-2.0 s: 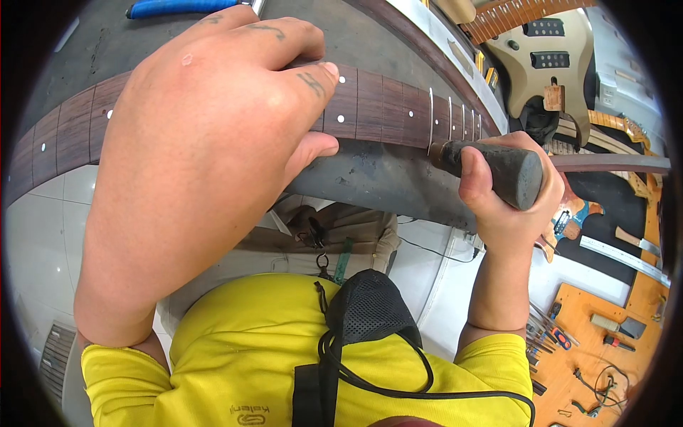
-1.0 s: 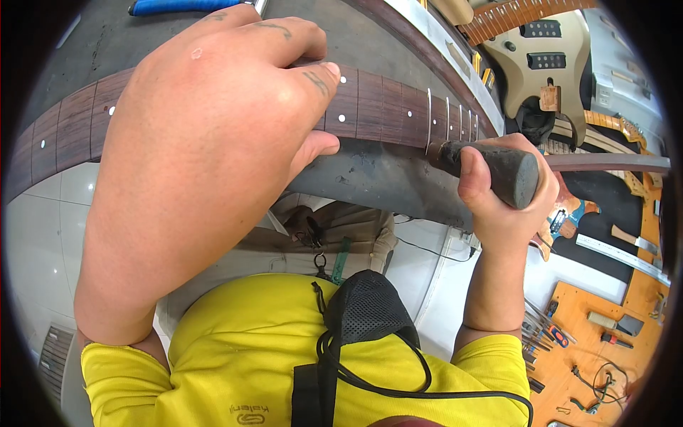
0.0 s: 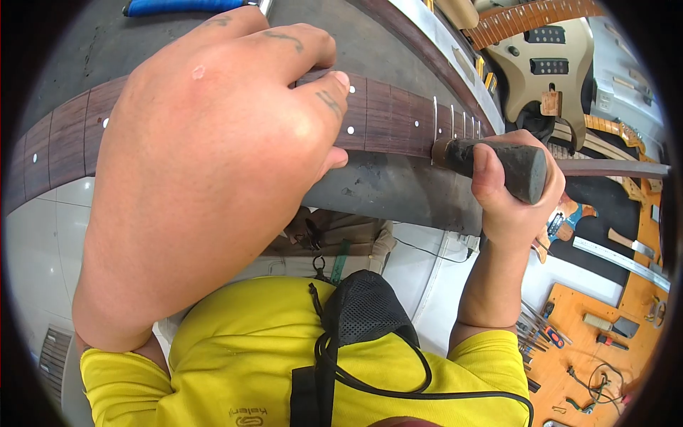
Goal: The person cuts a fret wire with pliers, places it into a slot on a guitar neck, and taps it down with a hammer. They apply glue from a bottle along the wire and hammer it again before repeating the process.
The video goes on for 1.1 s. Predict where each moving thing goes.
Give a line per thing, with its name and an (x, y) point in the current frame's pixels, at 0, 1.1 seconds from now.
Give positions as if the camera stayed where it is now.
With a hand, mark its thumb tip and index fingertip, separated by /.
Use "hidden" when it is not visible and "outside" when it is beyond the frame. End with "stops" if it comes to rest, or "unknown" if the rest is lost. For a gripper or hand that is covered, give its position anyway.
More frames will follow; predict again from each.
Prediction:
black fret hammer with brass tip: (496, 165) (579, 155)
left hand: (306, 144)/(345, 77) (198, 106)/outside
right hand: (469, 146)/(488, 153) (616, 154)/(593, 144)

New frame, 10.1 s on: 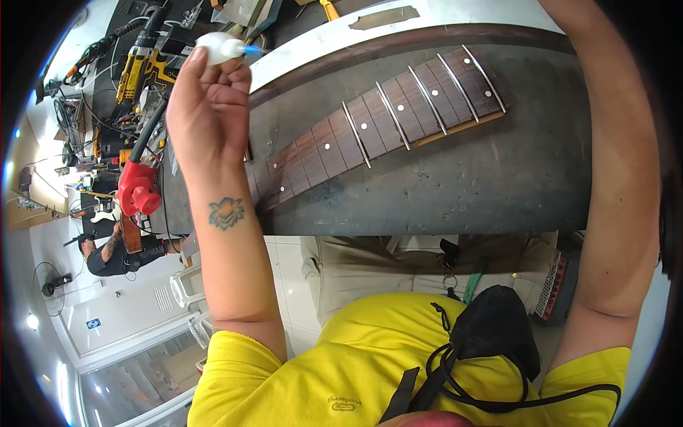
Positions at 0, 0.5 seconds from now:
white glue bottle with blue nozzle: (221, 48) (167, 164)
left hand: (191, 54)/(210, 40) (166, 165)/(155, 154)

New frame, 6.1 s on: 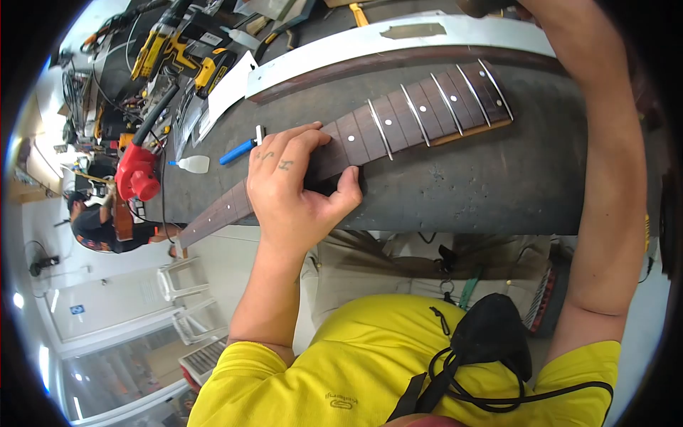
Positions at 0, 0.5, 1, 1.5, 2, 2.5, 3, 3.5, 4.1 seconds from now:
black fret hammer with brass tip: (489, 6) outside outside (498, 4) (499, 9) (498, 14) (498, 8) (534, 22) (534, 22)
yellow and black cutting pliers: (647, 233) (647, 233) (647, 233) (647, 233) (647, 233) (647, 233) (647, 233) (647, 233) (594, 281)
left hand: (342, 169)/(323, 138) (336, 171)/(312, 143) (337, 171)/(314, 142) (287, 162)/(273, 134) (200, 108)/(202, 103) (188, 113)/(192, 109) (192, 130)/(193, 127) (370, 301)/(374, 296) (332, 267)/(345, 259)
right hand: outside outside outside (511, 11)/outside (528, 17)/outside (528, 18)/outside (521, 14)/outside (620, 92)/(616, 62) (557, 304)/(571, 270)

